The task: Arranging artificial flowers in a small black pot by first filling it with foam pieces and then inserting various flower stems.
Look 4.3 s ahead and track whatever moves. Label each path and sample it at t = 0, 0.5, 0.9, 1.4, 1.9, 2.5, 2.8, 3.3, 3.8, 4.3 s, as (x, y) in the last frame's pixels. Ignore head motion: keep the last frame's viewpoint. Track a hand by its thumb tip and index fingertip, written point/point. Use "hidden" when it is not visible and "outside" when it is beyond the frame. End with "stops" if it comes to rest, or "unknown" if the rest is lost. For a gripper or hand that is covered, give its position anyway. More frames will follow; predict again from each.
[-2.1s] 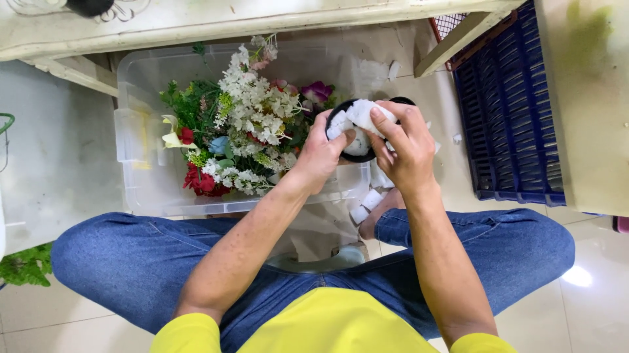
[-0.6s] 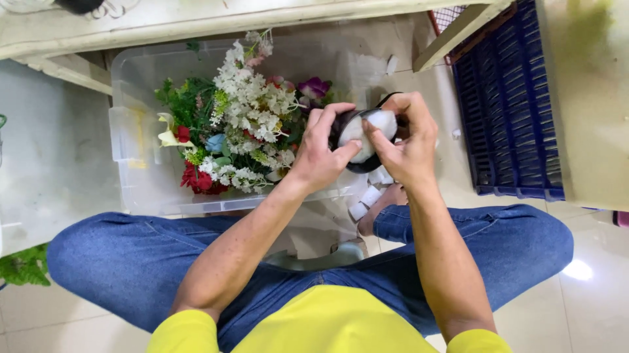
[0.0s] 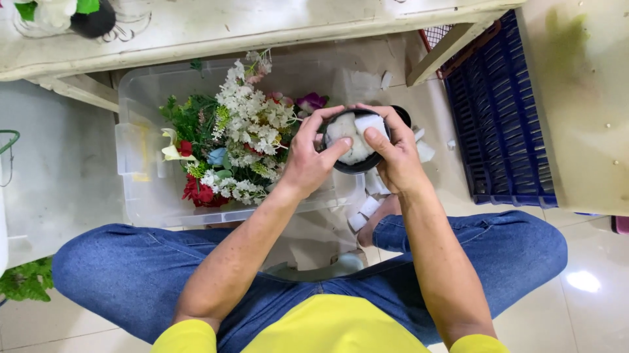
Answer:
small black pot: (355, 141) (355, 143) (345, 137) (342, 135) (342, 137) (343, 138) (344, 129) (339, 131) (336, 134) (341, 132)
white foam piece: (371, 128) (363, 139) (350, 144) (336, 145) (335, 146) (344, 146) (346, 141) hidden hidden hidden
left hand: (349, 142)/(342, 108) (346, 145)/(345, 112) (354, 142)/(337, 106) (351, 138)/(335, 105) (349, 133)/(339, 110) (339, 138)/(326, 116) (342, 134)/(330, 105) (342, 142)/(320, 105) (336, 146)/(320, 105) (343, 138)/(326, 100)
right hand: (367, 127)/(363, 107) (360, 122)/(363, 114) (362, 123)/(363, 124) (359, 142)/(366, 128) (349, 141)/(354, 114) (361, 131)/(358, 118) (365, 127)/(364, 117) (349, 149)/(362, 120) (343, 152)/(348, 119) (345, 141)/(361, 130)

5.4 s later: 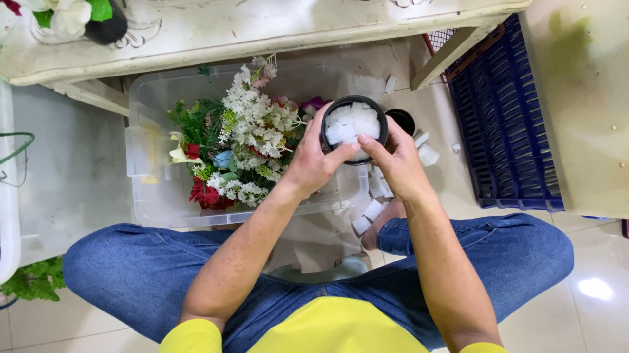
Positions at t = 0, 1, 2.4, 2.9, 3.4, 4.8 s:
small black pot: (354, 129) (351, 133) (352, 134) (351, 136) (296, 100) (178, 98)
white foam piece: (346, 144) (350, 149) (343, 141) (348, 151) (294, 118) (182, 123)
left hand: (363, 145)/(340, 101) (358, 132)/(341, 106) (345, 140)/(338, 103) (349, 129)/(339, 111) (284, 71)/(293, 82) (126, 76)/(177, 96)
right hand: (362, 139)/(365, 120) (360, 134)/(364, 123) (338, 149)/(357, 116) (357, 134)/(361, 118) (347, 132)/(329, 130) (264, 138)/(259, 109)

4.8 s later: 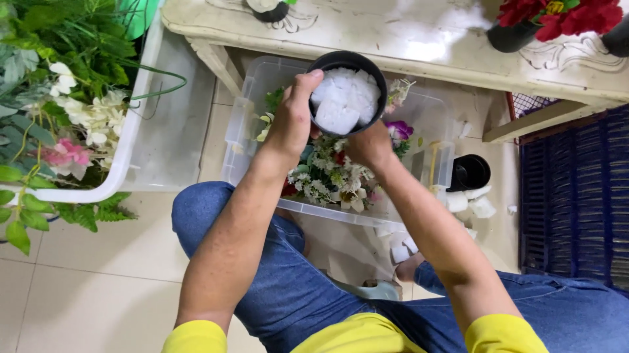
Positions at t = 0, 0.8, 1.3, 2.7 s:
small black pot: (345, 94) (342, 88) (344, 89) (432, 33)
left hand: (326, 64)/(333, 91) (313, 69)/(335, 74) (315, 70)/(337, 76) (394, 111)/(381, 88)
right hand: (347, 147)/(352, 119) (369, 122)/(388, 94) (353, 163)/(352, 144) (403, 55)/(457, 16)

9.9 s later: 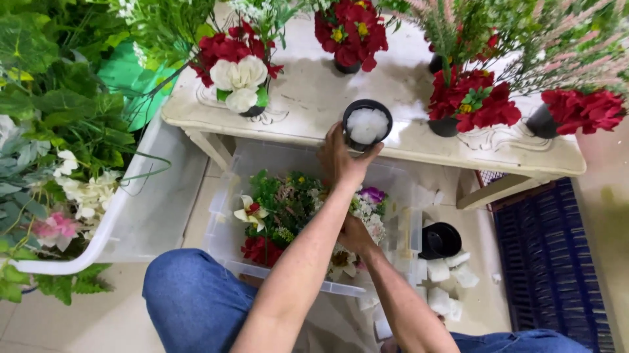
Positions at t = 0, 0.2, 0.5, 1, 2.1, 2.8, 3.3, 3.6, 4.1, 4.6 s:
small black pot: (367, 126) (353, 140) (298, 161) (308, 148) (304, 155) (317, 187) (327, 195) (332, 194) (344, 208) (353, 222)
green leafy artificial sprig: hidden hidden hidden hidden (358, 185) (378, 164) (394, 163) (392, 160) (424, 160) (481, 142)
left hand: (383, 146)/(346, 120) (366, 157)/(335, 135) (314, 183)/(290, 161) (310, 171)/(291, 151) (321, 178)/(307, 142) (317, 204)/(333, 179) (334, 206)/(337, 177) (353, 210)/(333, 173) (363, 232)/(350, 188) (359, 248)/(364, 198)
right hand: (334, 230)/(334, 219) (324, 226)/(321, 224) (285, 220)/(283, 219) (274, 228)/(269, 217) (385, 226)/(380, 220) (396, 215)/(387, 217) (414, 211)/(406, 218) (402, 224)/(395, 192) (412, 208)/(401, 204) (419, 195)/(419, 183)

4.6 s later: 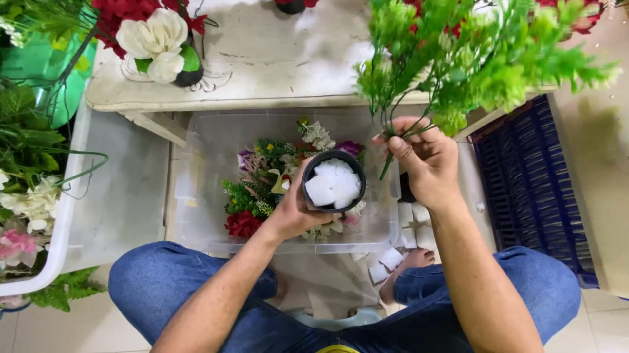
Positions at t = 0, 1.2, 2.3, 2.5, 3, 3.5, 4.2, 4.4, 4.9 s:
small black pot: (333, 181) (284, 145) (210, 121) (215, 118) (210, 120) (212, 122) (208, 121) stops
white foam piece: (320, 191) (274, 157) (202, 140) (206, 137) (202, 138) (204, 141) (200, 138) stops
green leafy artificial sprig: (457, 64) (361, 111) hidden hidden (278, 204) (300, 184) (302, 214) (296, 209) (317, 124)
left hand: (337, 210)/(334, 156) (272, 145)/(287, 130) (172, 127)/(214, 111) (176, 125)/(213, 110) (173, 126)/(214, 113) (172, 127)/(217, 113) (170, 127)/(211, 109) (170, 127)/(211, 113) (174, 122)/(206, 118)
right hand: (393, 141)/(392, 127) (358, 168)/(360, 172) (263, 219)/(263, 188) (266, 221)/(264, 195) (287, 191)/(279, 176) (325, 165)/(328, 148) (334, 206)/(327, 196) (330, 214)/(320, 210) (334, 169)/(340, 157)

